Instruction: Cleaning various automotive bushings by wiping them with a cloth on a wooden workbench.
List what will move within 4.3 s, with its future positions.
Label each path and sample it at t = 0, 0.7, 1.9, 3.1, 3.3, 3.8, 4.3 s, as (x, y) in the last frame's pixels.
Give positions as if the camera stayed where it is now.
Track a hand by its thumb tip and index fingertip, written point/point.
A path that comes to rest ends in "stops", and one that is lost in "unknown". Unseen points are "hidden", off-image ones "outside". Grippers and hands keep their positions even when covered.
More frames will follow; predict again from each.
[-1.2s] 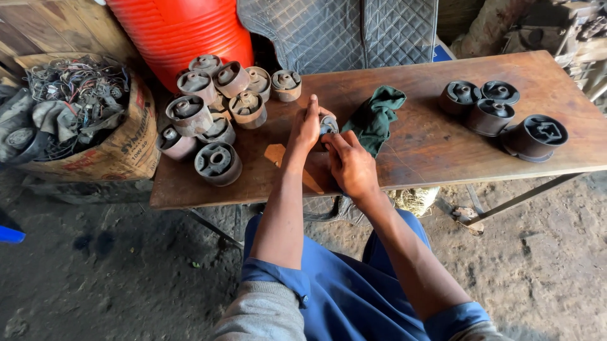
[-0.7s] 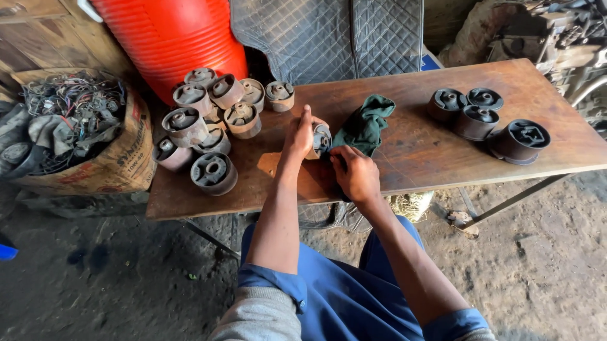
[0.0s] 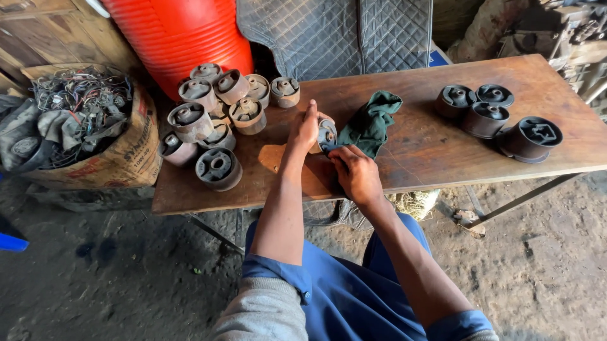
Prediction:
dark navy and grey wiping cloth: (339, 175) (338, 179) (345, 172) (347, 169) (347, 171) (355, 183) (356, 175)
left hand: (315, 100)/(335, 119) (315, 102)/(336, 121) (324, 120)/(335, 115) (324, 119)/(331, 118) (324, 119)/(332, 118) (326, 119)/(332, 119) (333, 132)/(317, 114)
right hand: (333, 160)/(330, 157) (334, 162)/(333, 161) (340, 129)/(339, 131) (339, 123)/(339, 125) (337, 126)/(336, 126) (339, 151)/(338, 148) (364, 136)/(361, 135)

